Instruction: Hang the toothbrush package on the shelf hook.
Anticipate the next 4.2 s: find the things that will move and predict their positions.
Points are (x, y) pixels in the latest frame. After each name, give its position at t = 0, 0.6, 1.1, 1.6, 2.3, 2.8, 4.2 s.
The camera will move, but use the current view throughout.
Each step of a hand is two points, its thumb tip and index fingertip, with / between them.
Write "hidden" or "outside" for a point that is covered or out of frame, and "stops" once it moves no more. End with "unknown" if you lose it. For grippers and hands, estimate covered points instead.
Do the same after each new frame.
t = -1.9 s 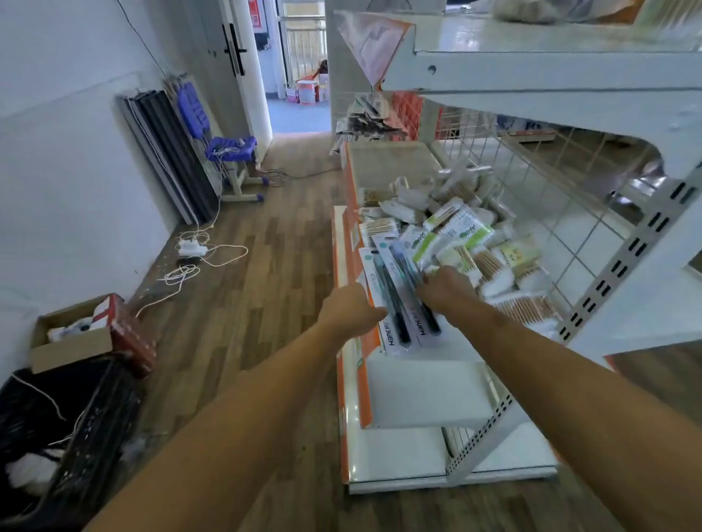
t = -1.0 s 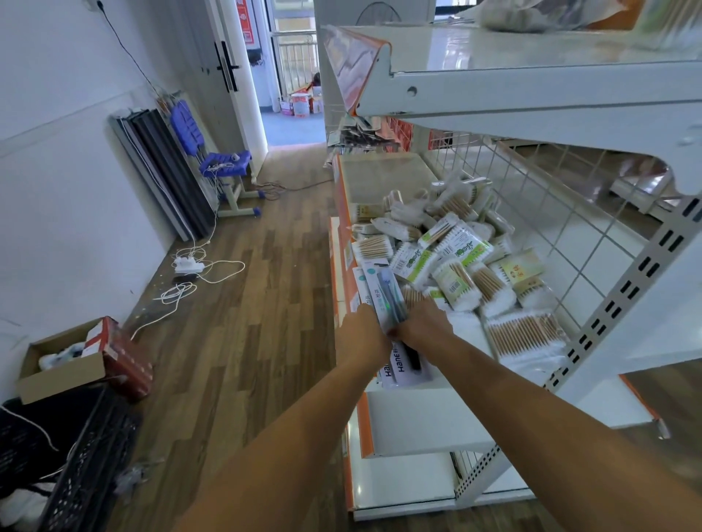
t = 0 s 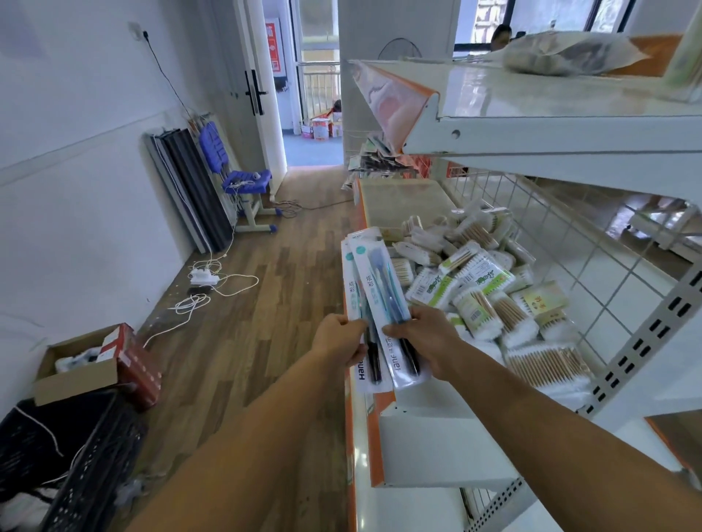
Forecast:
green toothbrush package: (359, 313) (240, 267) (202, 222) (234, 189) (256, 150) (296, 140) (361, 112)
blue toothbrush package: (386, 309) (273, 252) (231, 220) (254, 186) (270, 149) (305, 139) (342, 100)
left hand: (366, 320)/(364, 327) (247, 275)/(241, 279) (207, 229)/(200, 231) (236, 194)/(230, 195) (258, 155)/(254, 156) (297, 146)/(295, 147) (356, 117)/(359, 116)
right hand: (384, 330)/(384, 320) (271, 281)/(273, 267) (229, 243)/(232, 234) (255, 198)/(252, 193) (271, 161)/(271, 157) (306, 148)/(307, 146) (359, 114)/(363, 113)

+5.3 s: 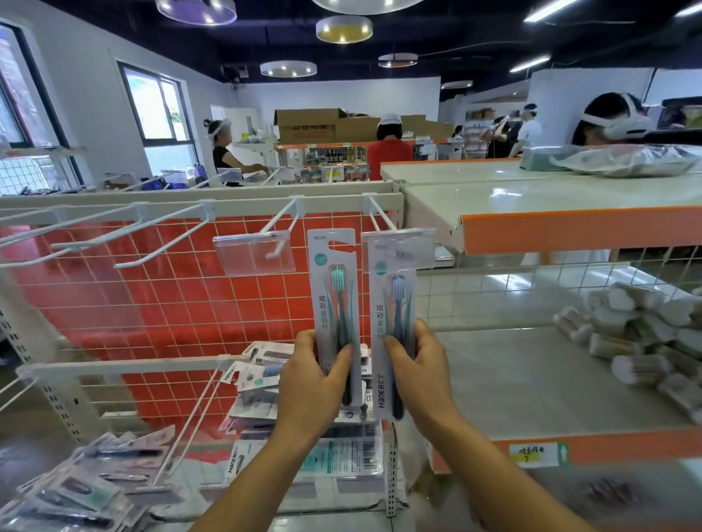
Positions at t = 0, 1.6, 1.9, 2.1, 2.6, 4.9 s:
green toothbrush package: (336, 317) (323, 267) (316, 278) (310, 287) (278, 311) (299, 257)
blue toothbrush package: (393, 325) hidden (367, 258) stops
left hand: (349, 339)/(335, 334) (336, 309)/(327, 309) (331, 320)/(320, 319) (330, 327)/(320, 325) (317, 355)/(307, 350) (292, 311)/(288, 319)

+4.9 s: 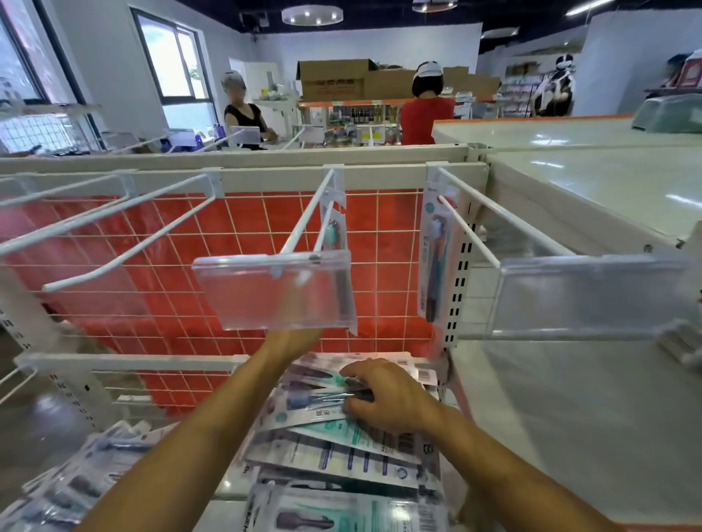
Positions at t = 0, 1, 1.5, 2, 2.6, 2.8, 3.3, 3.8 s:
blue toothbrush package: (324, 399) (338, 382) (362, 323) (354, 315) (346, 320) (343, 324) (345, 346) (341, 380)
blue toothbrush package: hidden (336, 445) (336, 445) (336, 445) (328, 448) (326, 454) (382, 411) (420, 426)
left hand: (322, 316)/(317, 324) (280, 350)/(287, 377) (331, 351)/(330, 337) (347, 349)/(350, 348) (331, 355)/(339, 341) (328, 360)/(333, 349) (328, 386)/(336, 382) (325, 420)/(334, 411)
right hand: (344, 398)/(342, 374) (359, 379)/(355, 361) (361, 326)/(363, 318) (380, 311)/(377, 311) (334, 458)/(347, 396) (343, 442)/(340, 402) (378, 410)/(382, 384) (419, 425)/(404, 396)

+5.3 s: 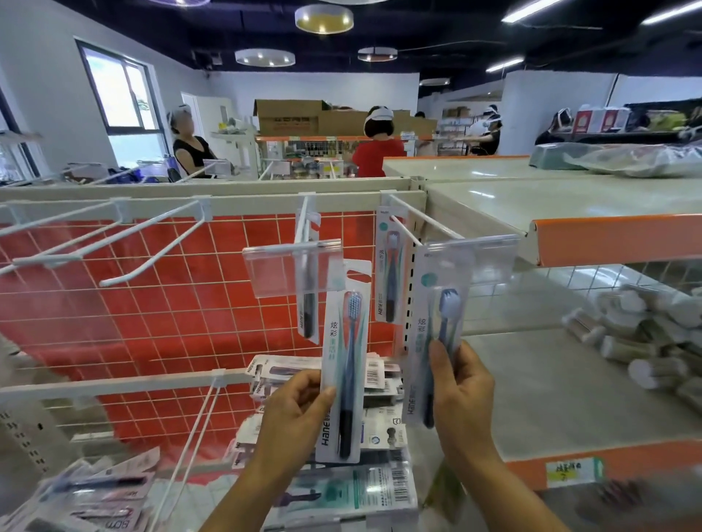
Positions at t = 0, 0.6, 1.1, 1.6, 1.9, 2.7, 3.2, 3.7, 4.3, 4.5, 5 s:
blue toothbrush package: (344, 361) (346, 356) (343, 349) (343, 341) (342, 339) (369, 388) (408, 368) (434, 344) (413, 316) (408, 307) (398, 284)
blue toothbrush package: (437, 335) (433, 323) (414, 262) (404, 251) (413, 264) (413, 264) (413, 264) (413, 264) (413, 264) (413, 264) hidden
left hand: (333, 386)/(339, 378) (335, 381)/(342, 375) (339, 367)/(344, 359) (339, 361)/(344, 354) (337, 364)/(343, 357) (359, 420)/(367, 406) (354, 424)/(358, 409) (359, 416)/(362, 405) (346, 399)/(348, 391) (348, 397)/(351, 383) (353, 424)/(354, 384)
right hand: (431, 344)/(419, 345) (418, 334)/(413, 345) (400, 285)/(392, 305) (393, 279)/(395, 288) (424, 300)/(420, 310) (375, 375)/(369, 372) (413, 355)/(411, 360) (434, 327)/(435, 342) (415, 304)/(413, 316) (410, 291)/(408, 308) (399, 309)/(398, 317)

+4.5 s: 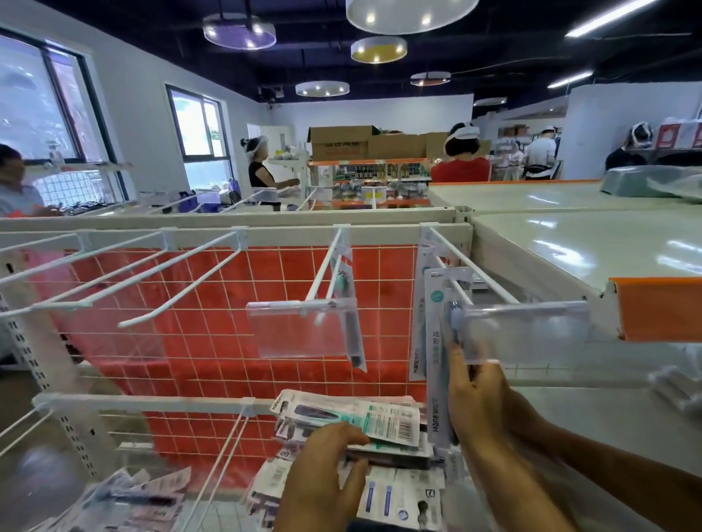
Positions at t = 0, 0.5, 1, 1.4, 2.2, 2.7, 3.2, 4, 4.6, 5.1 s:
blue toothbrush package: (446, 358) (437, 325) (434, 317) stops
blue toothbrush package: (349, 417) (349, 417) (349, 417) (349, 417) (327, 424) (328, 437) (318, 368) (311, 389) (297, 415) (303, 461)
pink toothbrush package: hidden hidden hidden hidden (319, 454) (324, 452) (314, 380) (282, 377) (243, 383) (254, 400)
left hand: (371, 458)/(375, 444) (378, 486)/(383, 437) (354, 465)/(366, 431) (330, 465)/(340, 430) (299, 457)/(309, 436) (292, 437)/(295, 423) (300, 433)/(291, 404) (290, 438)/(287, 419) (251, 439)/(248, 415) (262, 458)/(257, 438)
right hand: (448, 341)/(445, 361) (437, 355)/(435, 365) (437, 316)/(436, 325) (430, 381)/(442, 372) (348, 452)/(341, 407) (346, 444)/(344, 435) (329, 398)/(339, 393) (316, 376)/(301, 376) (316, 407)/(291, 403) (311, 445)/(297, 438)

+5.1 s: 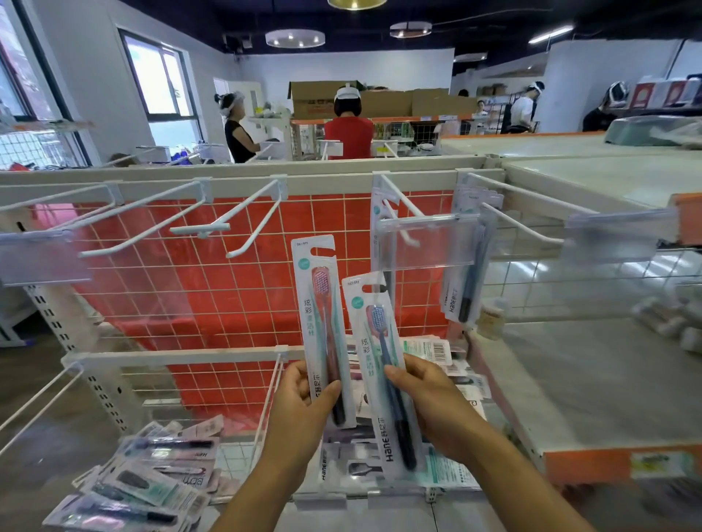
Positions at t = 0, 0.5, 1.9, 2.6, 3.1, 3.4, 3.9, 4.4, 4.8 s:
blue toothbrush package: (384, 375) (470, 347) (509, 290) (474, 261) stops
pink toothbrush package: (324, 332) (376, 333) (386, 330) (352, 329) (326, 330) (302, 337) (260, 349) (255, 329) (275, 287)
left hand: (339, 380)/(331, 364) (389, 381)/(381, 366) (397, 376)/(389, 359) (367, 380)/(356, 360) (337, 385)/(325, 370) (318, 404)/(304, 380) (291, 403)/(267, 375) (273, 364)/(262, 345) (286, 315)/(281, 306)
right hand: (383, 365)/(369, 361) (467, 327)/(447, 346) (507, 281)/(487, 301) (495, 272)/(483, 295) (380, 315)/(374, 325) (291, 336)/(291, 339) (242, 338)/(246, 352) (274, 335)/(269, 332) (348, 350)/(346, 353)

